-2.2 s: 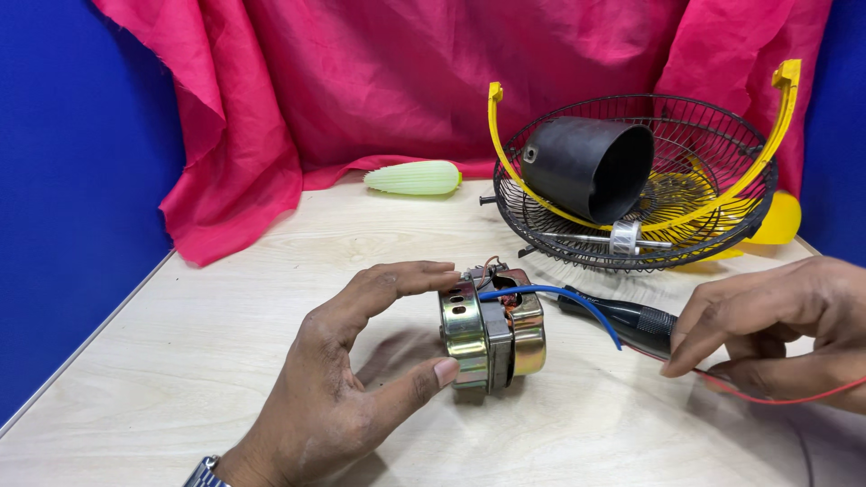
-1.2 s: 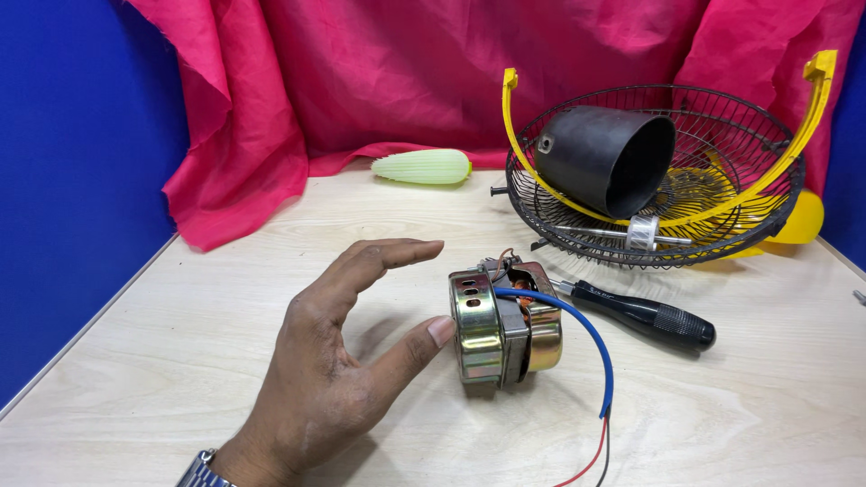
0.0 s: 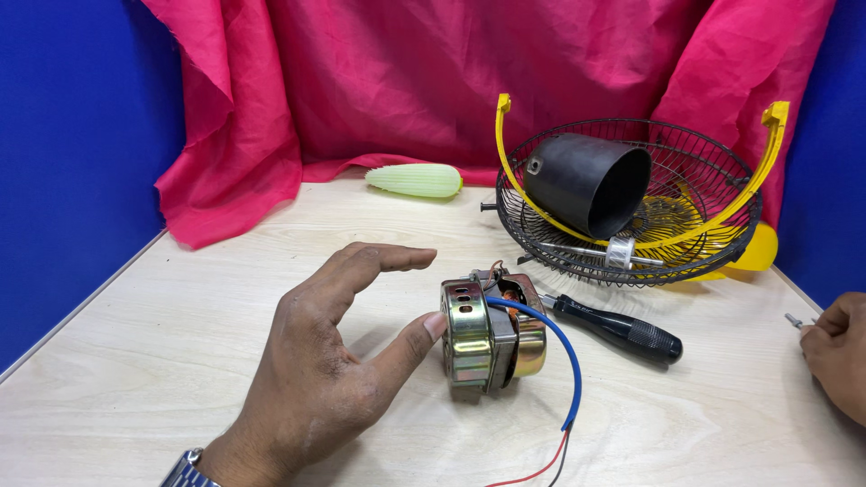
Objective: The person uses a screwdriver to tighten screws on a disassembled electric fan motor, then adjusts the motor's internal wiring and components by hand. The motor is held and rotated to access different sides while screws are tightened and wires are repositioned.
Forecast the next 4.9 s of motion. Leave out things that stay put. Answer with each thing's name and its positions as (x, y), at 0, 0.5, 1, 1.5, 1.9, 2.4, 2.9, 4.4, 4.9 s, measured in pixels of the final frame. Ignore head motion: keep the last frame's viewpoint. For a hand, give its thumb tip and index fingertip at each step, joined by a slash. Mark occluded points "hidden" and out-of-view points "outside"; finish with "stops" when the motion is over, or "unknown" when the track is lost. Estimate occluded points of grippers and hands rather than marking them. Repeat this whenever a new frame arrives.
small silver screw: (796, 322) (588, 287) (526, 266) (522, 268) (519, 275) (518, 281) (526, 273) stops
tiny silver nut: hidden hidden hidden (518, 274) (517, 284) (516, 292) (521, 288) stops
left hand: (439, 327)/(429, 262) (437, 318)/(428, 263) (540, 288)/(541, 252) (538, 281)/(520, 240) (538, 282)/(510, 252) (533, 292)/(503, 261) (535, 294)/(501, 270) (530, 280)/(511, 258) (525, 288)/(521, 257)
right hand: (804, 324)/(818, 331) (630, 298)/(625, 284) (557, 272)/(532, 257) (539, 301)/(530, 280) (541, 298)/(535, 271) (537, 304)/(532, 278) (538, 303)/(534, 276) (545, 302)/(544, 285) (547, 299)/(539, 276)

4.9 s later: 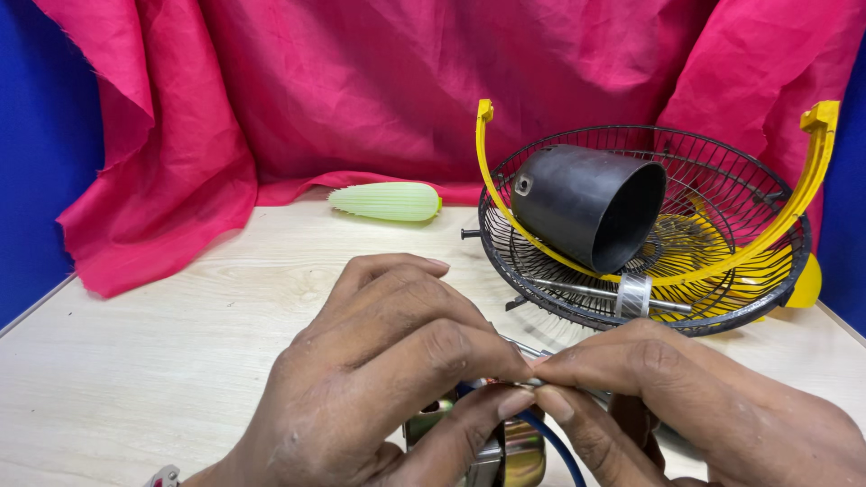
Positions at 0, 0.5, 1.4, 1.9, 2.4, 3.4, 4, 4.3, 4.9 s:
small silver screw: (530, 381) (527, 375) (526, 373) (525, 372) (519, 378) (499, 379) (502, 413) (519, 398) (549, 397)
tiny silver nut: (518, 375) (518, 375) (510, 373) (513, 372) (505, 373) (485, 375) (503, 382) (512, 386) (536, 395)
left hand: (519, 408)/(513, 364) (504, 412)/(488, 326) (521, 434)/(495, 340) (522, 419)/(490, 337) (519, 392)/(479, 374) (478, 419)/(474, 351) (492, 440)/(483, 324) (486, 402)/(481, 376) (431, 386)/(484, 340)
right hand: (552, 396)/(541, 364) (558, 396)/(548, 352) (565, 393)/(550, 348) (575, 403)/(554, 351) (534, 394)/(538, 354) (527, 409)/(523, 376) (536, 446)/(536, 415) (545, 440)/(538, 412) (586, 421)/(575, 392)

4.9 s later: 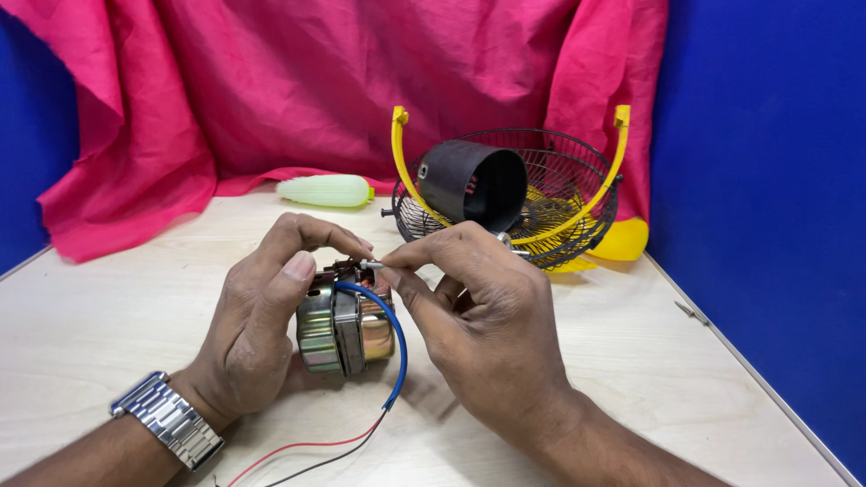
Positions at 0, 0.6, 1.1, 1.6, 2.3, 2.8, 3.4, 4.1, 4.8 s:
small silver screw: (372, 265) (402, 275) (388, 275) (420, 281) (359, 260) (341, 258) (353, 269) (331, 269) (346, 294)
tiny silver nut: (364, 264) (391, 274) hidden hidden hidden (328, 256) hidden hidden hidden
left hand: (304, 259)/(354, 252) (337, 333)/(329, 215) (362, 293)/(355, 274) (321, 262)/(339, 263) (330, 244)/(330, 246) (334, 285)/(327, 246) (334, 269)/(340, 255) (310, 264)/(314, 283) (328, 268)/(341, 283)
right hand: (394, 279)/(386, 261) (418, 289)/(417, 274) (412, 285)/(410, 266) (441, 287)/(442, 267) (395, 280)/(394, 261) (369, 278)/(373, 255) (369, 287)/(371, 272) (355, 295)/(344, 275) (376, 313)/(364, 286)

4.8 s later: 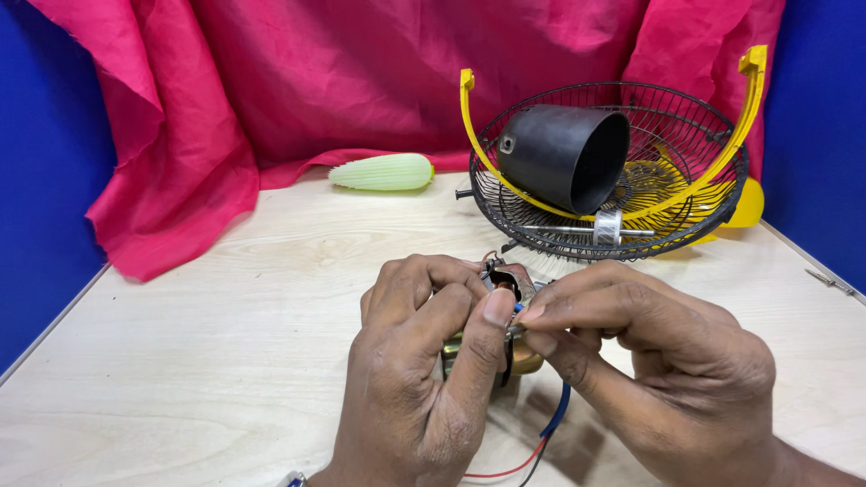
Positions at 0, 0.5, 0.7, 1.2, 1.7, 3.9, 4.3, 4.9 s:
small silver screw: (517, 329) (519, 328) (516, 316) (541, 345) (551, 343) (565, 344) (557, 360) (591, 397)
left hand: (504, 304)/(504, 315) (446, 284)/(473, 335) (472, 335)/(476, 305) (528, 381)/(528, 365) (418, 371)/(429, 302) unknown
right hand: (548, 347)/(541, 320) (560, 352)/(550, 321) (559, 343)/(549, 309) (564, 352)/(548, 322) (584, 356)/(578, 333) (596, 356)/(591, 329) (596, 374)/(571, 341) (623, 411)/(603, 381)

